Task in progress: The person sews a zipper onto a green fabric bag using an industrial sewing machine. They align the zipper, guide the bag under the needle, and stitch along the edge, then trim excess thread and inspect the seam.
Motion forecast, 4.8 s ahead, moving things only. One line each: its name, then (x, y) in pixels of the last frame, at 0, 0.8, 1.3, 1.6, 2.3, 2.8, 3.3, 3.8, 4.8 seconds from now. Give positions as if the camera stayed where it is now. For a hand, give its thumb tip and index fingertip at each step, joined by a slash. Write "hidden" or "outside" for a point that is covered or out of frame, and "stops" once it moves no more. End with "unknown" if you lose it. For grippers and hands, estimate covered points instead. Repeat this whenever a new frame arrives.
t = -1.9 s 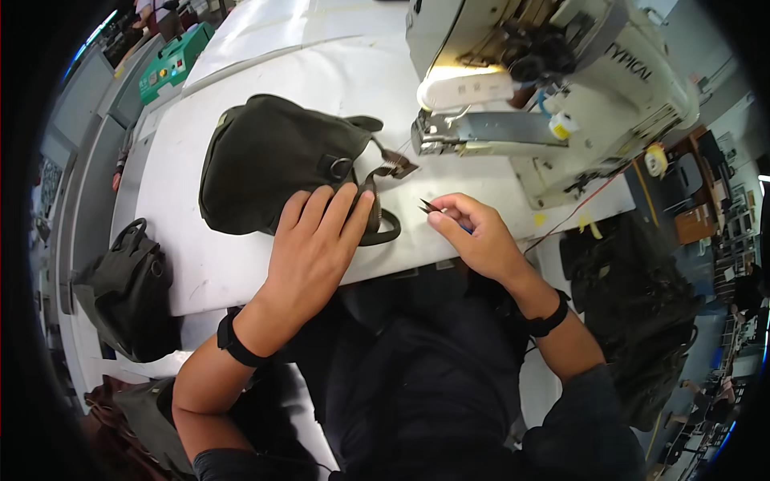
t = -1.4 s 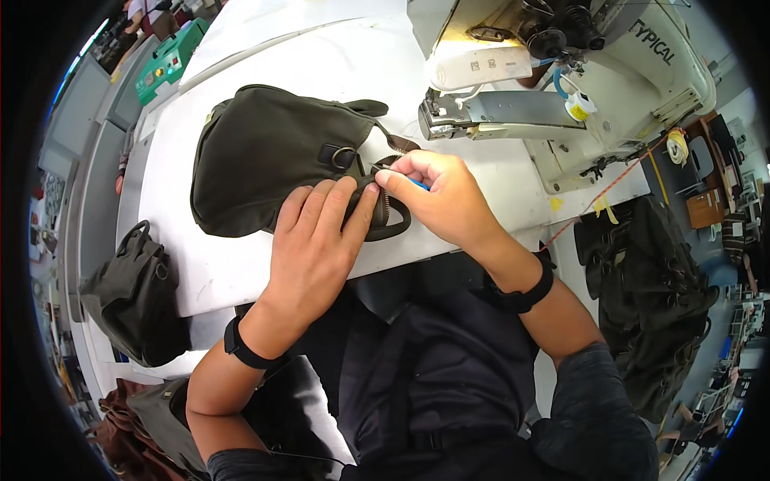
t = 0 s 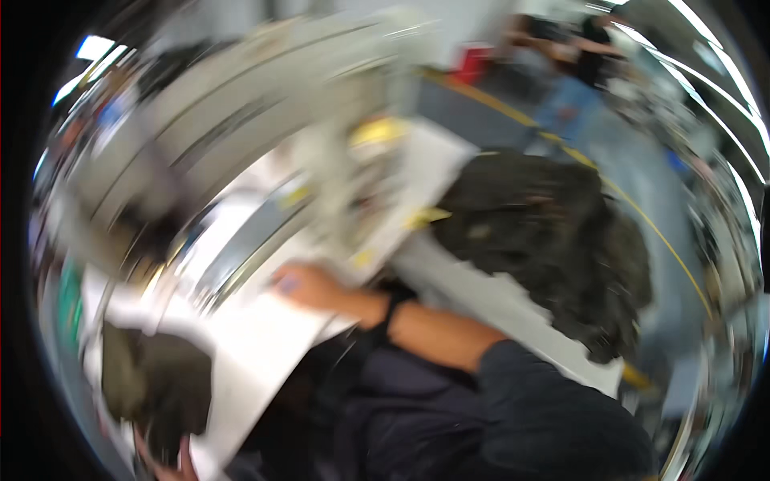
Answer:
olive green fabric bag: (156, 385) (156, 374) (155, 374) (160, 365) (159, 368) (157, 370) (152, 375) (150, 362) (82, 257)
blue thread snips: (284, 284) (305, 275) (304, 276) (305, 278) (306, 277) (308, 275) (306, 279) (304, 284) (356, 279)
left hand: (181, 434)/(139, 412) (154, 458)/(141, 453) (180, 452)/(148, 406) (171, 432)/(153, 408) (146, 436)/(138, 427) (145, 433)/(137, 424) (172, 456)/(155, 425) (154, 408)/(154, 407) (97, 285)/(90, 274)
right hand: (281, 291)/(282, 279) (300, 278)/(305, 266) (298, 279)/(304, 268) (300, 279)/(306, 267) (299, 280)/(305, 269) (301, 277)/(307, 268) (300, 281)/(303, 269) (301, 288)/(306, 276) (344, 289)/(350, 284)

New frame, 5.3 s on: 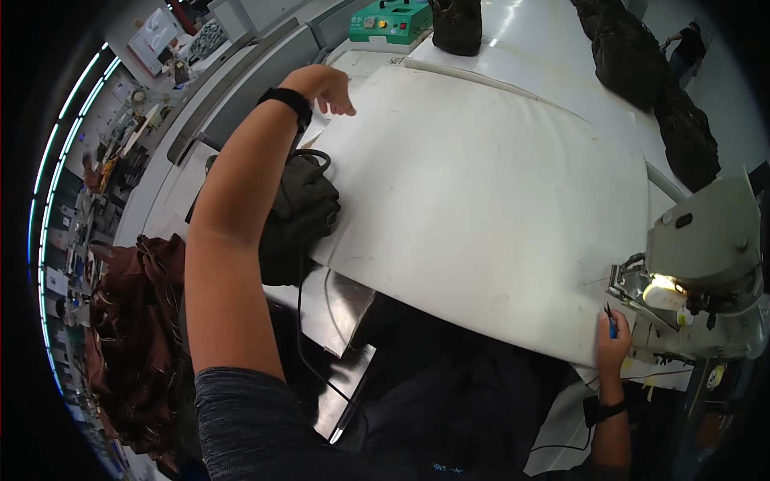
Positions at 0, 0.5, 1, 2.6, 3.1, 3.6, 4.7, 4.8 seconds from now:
olive green fabric bag: (295, 216) (246, 204) (301, 167) (425, 219) (452, 299) (508, 249) (571, 328) (578, 325)
olive green fabric bag: hidden hidden (320, 213) (323, 203) (336, 213) (330, 190) stops
left hand: (354, 120)/(339, 117) (319, 165)/(318, 155) (288, 40)/(285, 38) (333, 148)/(312, 156) (306, 178)/(299, 192) (290, 178)/(280, 165) (512, 285)/(529, 313) (529, 290)/(539, 312)
right hand: (604, 317)/(609, 314) (600, 307)/(606, 305) (601, 309)/(607, 307) (417, 288)/(441, 248) (408, 184)/(412, 197) (552, 233)/(535, 225) (550, 335)/(561, 334) (556, 331)/(567, 331)

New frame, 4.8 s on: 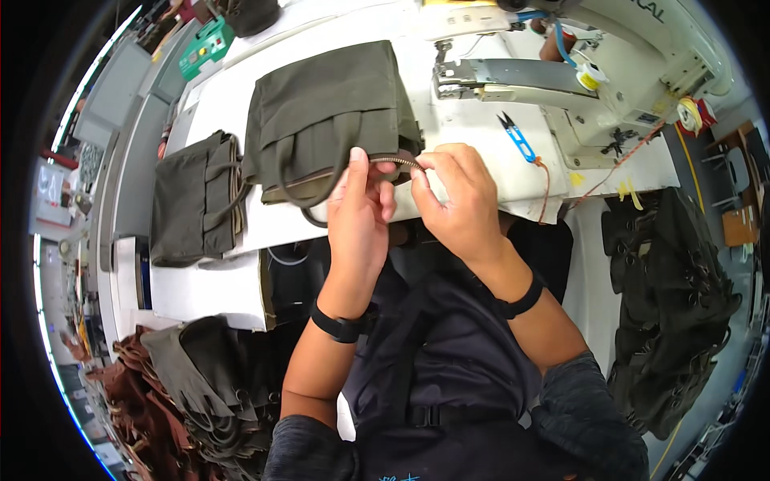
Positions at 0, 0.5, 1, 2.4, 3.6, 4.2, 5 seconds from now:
olive green fabric bag: (327, 120) (342, 115) (346, 113) (351, 101) (347, 61) stops
left hand: (350, 151)/(383, 166) (365, 132)/(386, 129) (366, 126)/(380, 123) (338, 127)/(381, 124) (379, 19)/(405, 10) (366, 55)/(399, 43) (394, 61)/(423, 45)
right hand: (419, 173)/(425, 163) (426, 159)/(426, 139) (407, 176)/(421, 165) (436, 157)/(429, 159) (459, 76)/(470, 55) (470, 106)/(469, 82) (465, 72)/(477, 76)

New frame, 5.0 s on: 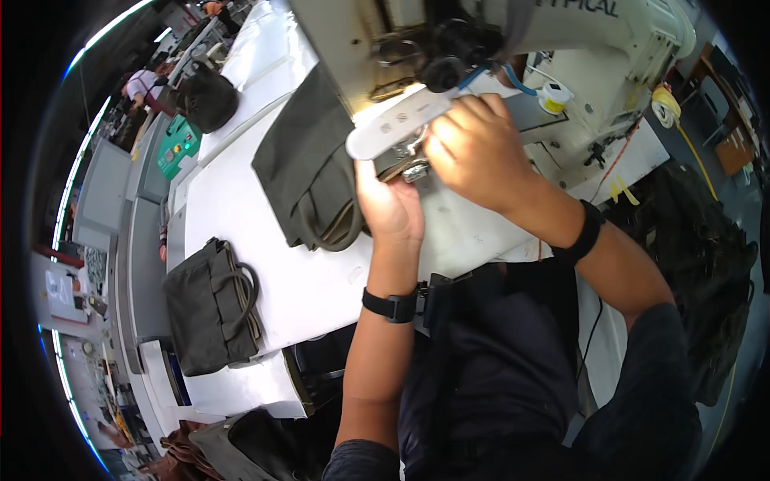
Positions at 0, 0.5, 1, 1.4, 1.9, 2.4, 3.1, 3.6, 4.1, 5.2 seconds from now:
olive green fabric bag: (313, 162) (320, 150) (318, 157) (316, 155) (312, 158) (315, 161) (328, 170) (314, 170) stops
left hand: (356, 146)/(381, 118) (371, 134)/(393, 113) (374, 142)/(395, 132) (387, 162)/(405, 162) (397, 166)/(408, 159) (397, 166)/(410, 166) (382, 181)/(403, 181) (415, 168)/(404, 179) (396, 169)/(388, 178) (374, 194)/(398, 162)
right hand: (428, 143)/(441, 142) (425, 116)/(433, 114) (406, 112)/(426, 112) (411, 116)/(426, 109) (419, 126)/(432, 105) (417, 121)/(430, 98) (427, 160)/(429, 152) (431, 159)/(436, 154) (428, 161)/(437, 153) (502, 164)/(501, 130)

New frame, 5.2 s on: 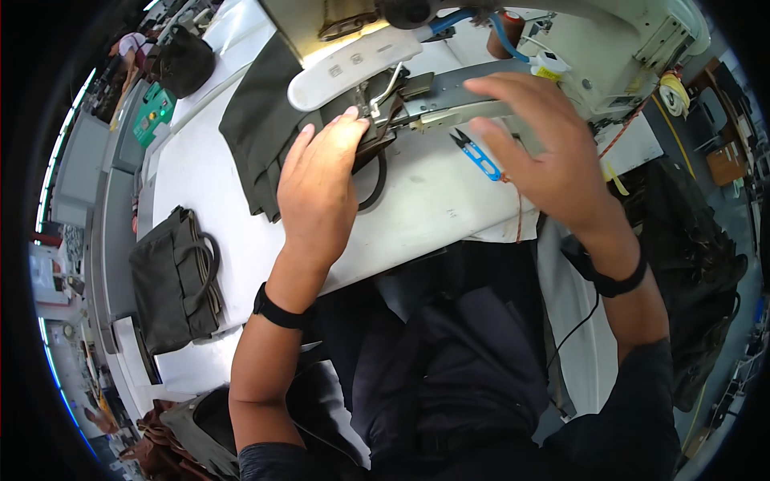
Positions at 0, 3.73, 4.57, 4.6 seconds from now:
right hand: (481, 129)/(482, 91) (703, 43)/(692, 45) (392, 88)/(409, 92) (389, 87)/(409, 92)

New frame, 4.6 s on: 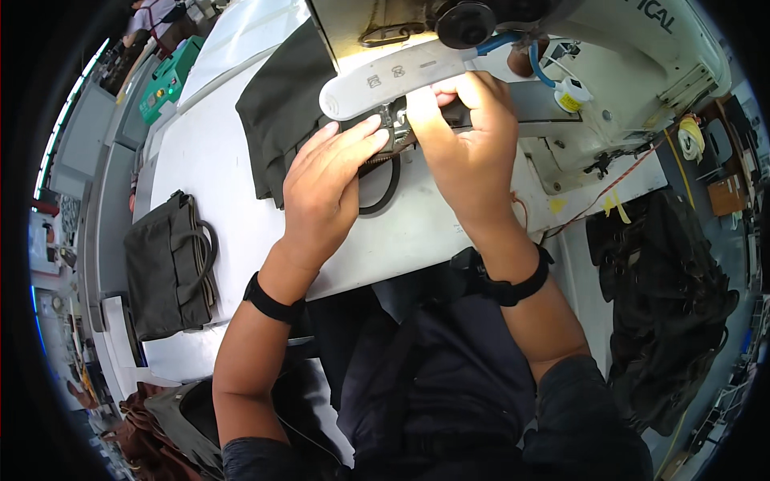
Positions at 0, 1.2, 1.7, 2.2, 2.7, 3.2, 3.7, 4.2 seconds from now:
left hand: (346, 158)/(379, 135) (352, 161)/(376, 137) (354, 155)/(375, 134) (367, 154)/(379, 139) (370, 152)/(380, 138) (370, 150)/(377, 138) (367, 142)/(376, 133) (372, 143)/(381, 133)
right hand: (408, 98)/(427, 105) (391, 143)/(387, 164) (396, 132)/(386, 148) (403, 132)/(395, 149) (405, 124)/(410, 133) (411, 102)/(406, 119) (408, 106)/(404, 120) (407, 101)/(415, 129)

